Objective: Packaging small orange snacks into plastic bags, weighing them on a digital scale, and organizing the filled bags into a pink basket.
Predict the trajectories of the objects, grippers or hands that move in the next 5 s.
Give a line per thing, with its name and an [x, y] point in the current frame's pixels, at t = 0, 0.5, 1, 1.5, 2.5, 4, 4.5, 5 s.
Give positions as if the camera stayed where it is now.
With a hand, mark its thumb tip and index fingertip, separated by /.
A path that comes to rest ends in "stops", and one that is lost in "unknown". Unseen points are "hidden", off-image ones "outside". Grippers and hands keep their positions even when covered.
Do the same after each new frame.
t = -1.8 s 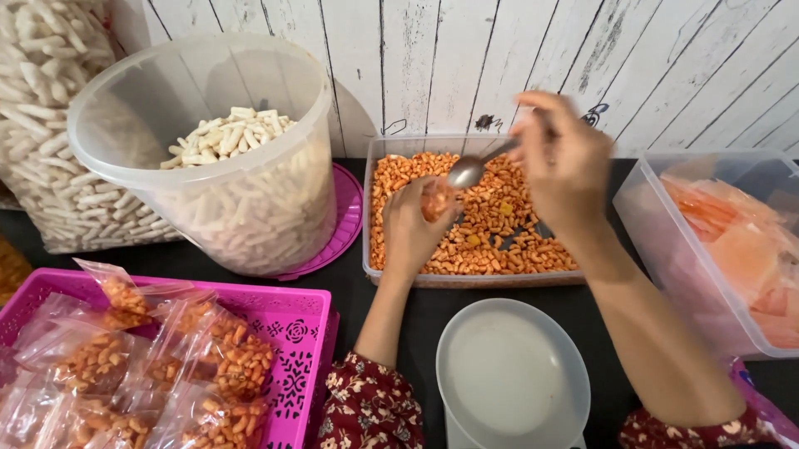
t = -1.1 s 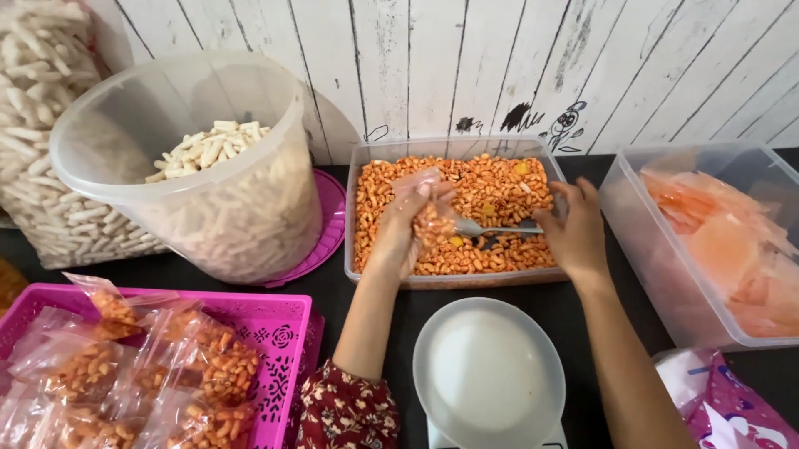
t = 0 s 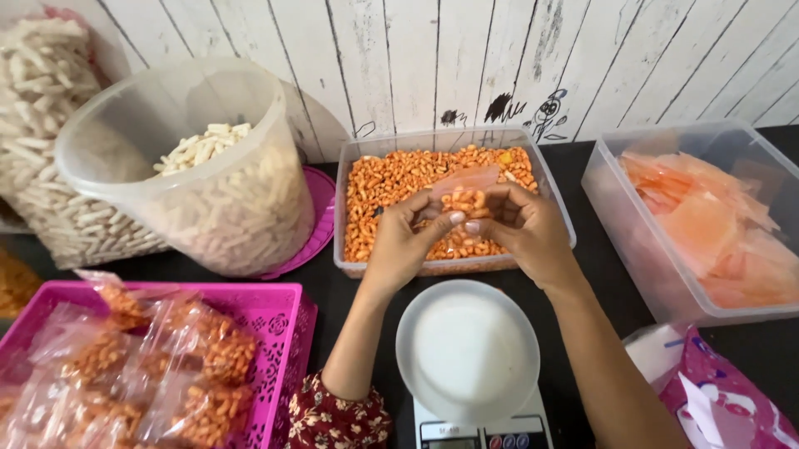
small plastic bag of orange snacks: [464, 200] [476, 290] [473, 298] [475, 294] [481, 305] [350, 351] [107, 423] [89, 433]
left hand: [469, 218]/[458, 209] [475, 282]/[472, 265] [456, 286]/[446, 274] [443, 288]/[439, 263] [461, 295]/[461, 277] [307, 381]/[298, 359] [51, 438]/[25, 413] outside
right hand: [459, 231]/[472, 202] [484, 278]/[483, 262] [495, 273]/[491, 269] [503, 264]/[511, 238] [491, 281]/[495, 264] [374, 313]/[375, 305] [86, 373]/[72, 336] [116, 396]/[110, 380]

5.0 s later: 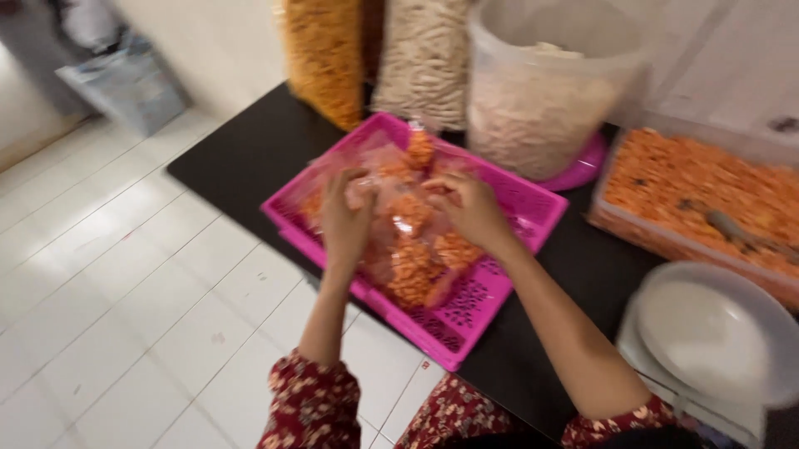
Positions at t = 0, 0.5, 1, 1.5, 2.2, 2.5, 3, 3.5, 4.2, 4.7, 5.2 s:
left hand: [373, 190]/[367, 170] [652, 199]/[665, 177] outside outside outside outside outside outside outside outside outside
right hand: [426, 197]/[422, 186] [724, 222]/[730, 207] outside outside outside outside outside outside outside outside outside

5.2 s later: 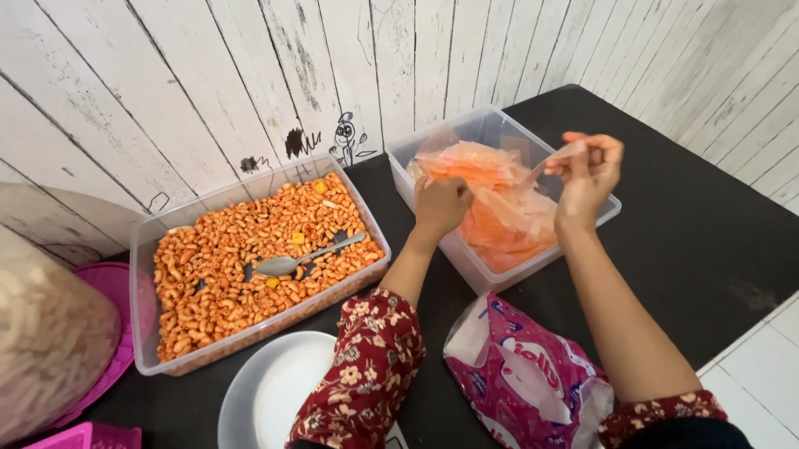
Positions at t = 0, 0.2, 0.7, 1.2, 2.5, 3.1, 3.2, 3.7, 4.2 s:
empty clear zip bag: [549, 166] [527, 171] [507, 183] [524, 192] [511, 204] [505, 209] [502, 209] [510, 207] [441, 167]
left hand: [468, 192]/[468, 195] [477, 182]/[472, 165] [479, 204]/[476, 197] [494, 203]/[491, 195] [507, 202]/[503, 200] [498, 193]/[497, 194] [483, 192]/[486, 191] [508, 202]/[505, 200] [415, 156]/[419, 151]
right hand: [580, 142]/[588, 141] [551, 146]/[562, 145] [543, 144]/[546, 137] [565, 153]/[571, 149] [517, 191]/[519, 185] [524, 189]/[531, 190] [532, 184]/[536, 188] [520, 188]/[521, 194] [539, 210]/[542, 213]

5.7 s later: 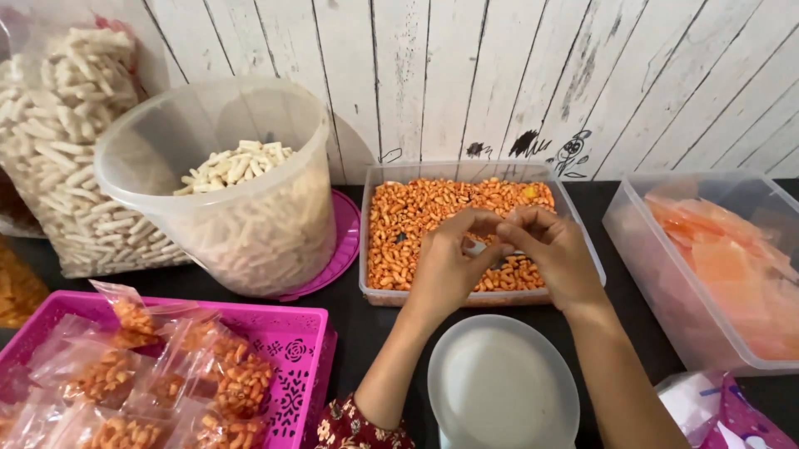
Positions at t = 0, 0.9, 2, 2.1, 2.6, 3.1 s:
empty clear zip bag: [489, 241] [503, 238] [494, 257] [493, 257] [487, 244] [482, 243]
left hand: [516, 250]/[508, 223] [490, 239]/[490, 221] [522, 289]/[514, 209] [519, 286]/[513, 214] [502, 264]/[506, 214] [500, 257]/[503, 214]
right hand: [498, 228]/[504, 230] [511, 227]/[524, 228] [506, 258]/[491, 260] [509, 258]/[493, 265] [505, 255]/[484, 237] [507, 253]/[492, 249]

